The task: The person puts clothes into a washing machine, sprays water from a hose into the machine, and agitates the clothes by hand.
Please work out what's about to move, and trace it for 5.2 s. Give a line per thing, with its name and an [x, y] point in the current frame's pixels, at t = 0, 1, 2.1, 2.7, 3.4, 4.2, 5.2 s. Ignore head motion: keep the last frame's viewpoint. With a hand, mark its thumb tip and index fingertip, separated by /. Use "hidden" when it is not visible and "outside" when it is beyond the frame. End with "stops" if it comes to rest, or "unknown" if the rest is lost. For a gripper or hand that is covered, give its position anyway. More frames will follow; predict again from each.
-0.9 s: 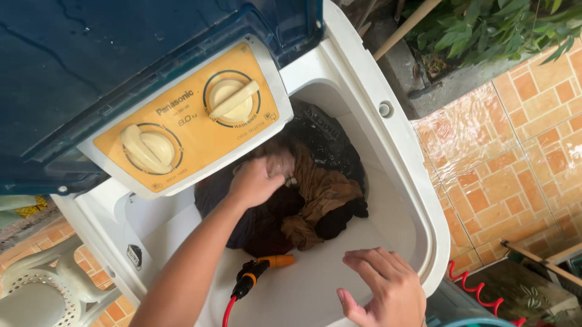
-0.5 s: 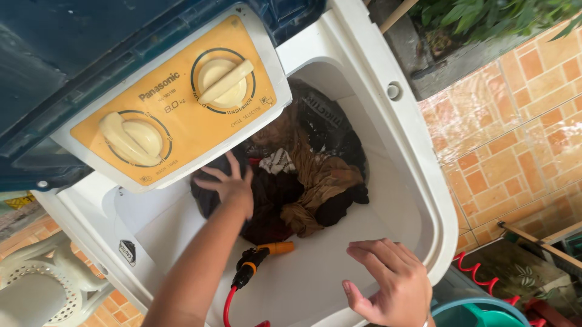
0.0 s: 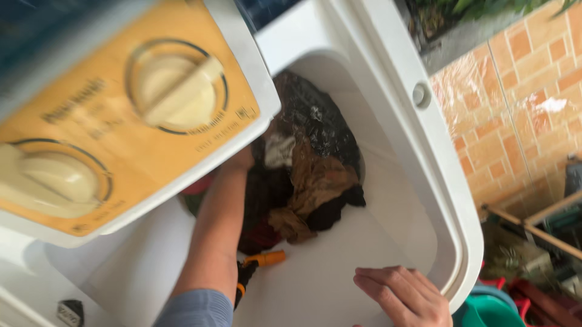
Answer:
pile of wet clothes: [282, 168] [276, 158] [270, 204] stops
red coiled hose with orange spray nozzle: [247, 270] [247, 270] [249, 230] [239, 238] [335, 260] stops
left hand: [254, 159]/[244, 137] [310, 183]/[324, 157] [240, 271]/[236, 230] [232, 260]/[227, 247] outside outside outside
right hand: [350, 315]/[365, 274] [347, 318]/[365, 278] [356, 323]/[367, 310] outside outside outside outside

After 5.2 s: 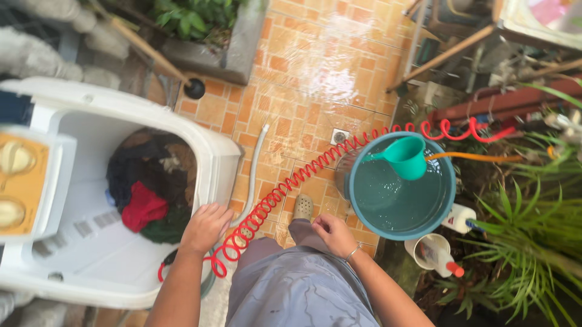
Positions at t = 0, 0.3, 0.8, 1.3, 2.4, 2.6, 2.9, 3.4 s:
left hand: [228, 222]/[230, 216] [227, 222]/[233, 215] [258, 219]/[257, 214] outside outside outside outside outside
right hand: [314, 226]/[317, 227] [313, 226]/[313, 227] [292, 214]/[291, 213] [230, 277]/[229, 272] outside outside outside outside

